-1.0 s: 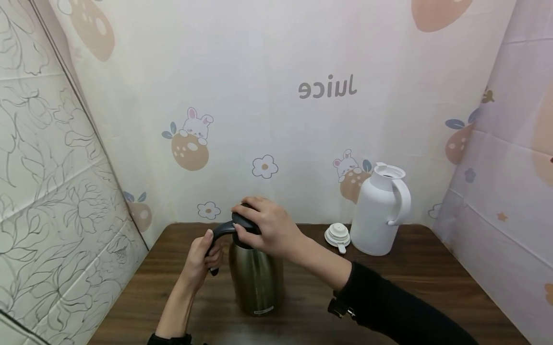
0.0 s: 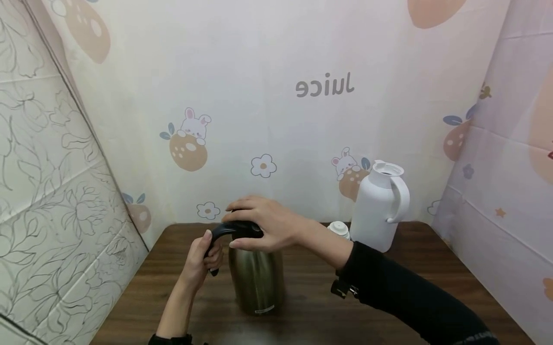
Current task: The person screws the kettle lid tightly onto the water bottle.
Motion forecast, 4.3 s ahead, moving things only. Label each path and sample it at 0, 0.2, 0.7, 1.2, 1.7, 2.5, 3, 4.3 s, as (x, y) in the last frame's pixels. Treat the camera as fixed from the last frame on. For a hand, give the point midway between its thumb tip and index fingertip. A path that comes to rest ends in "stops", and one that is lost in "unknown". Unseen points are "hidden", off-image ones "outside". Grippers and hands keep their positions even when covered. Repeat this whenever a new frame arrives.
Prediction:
right hand: (235, 234) (234, 226) (238, 220) (240, 218) (239, 216) (233, 218) (241, 223) (239, 219)

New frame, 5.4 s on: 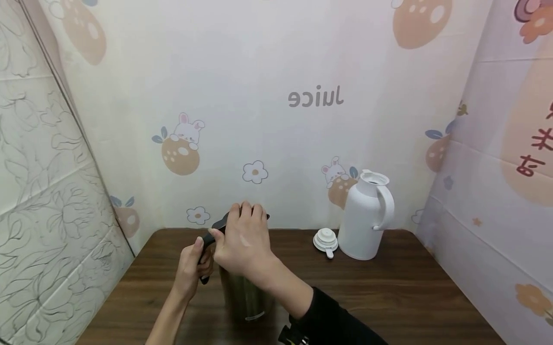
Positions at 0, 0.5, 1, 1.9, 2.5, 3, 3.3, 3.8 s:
right hand: (231, 224) (231, 220) (230, 221) (230, 219) (229, 220) (245, 228) (252, 237) (252, 240)

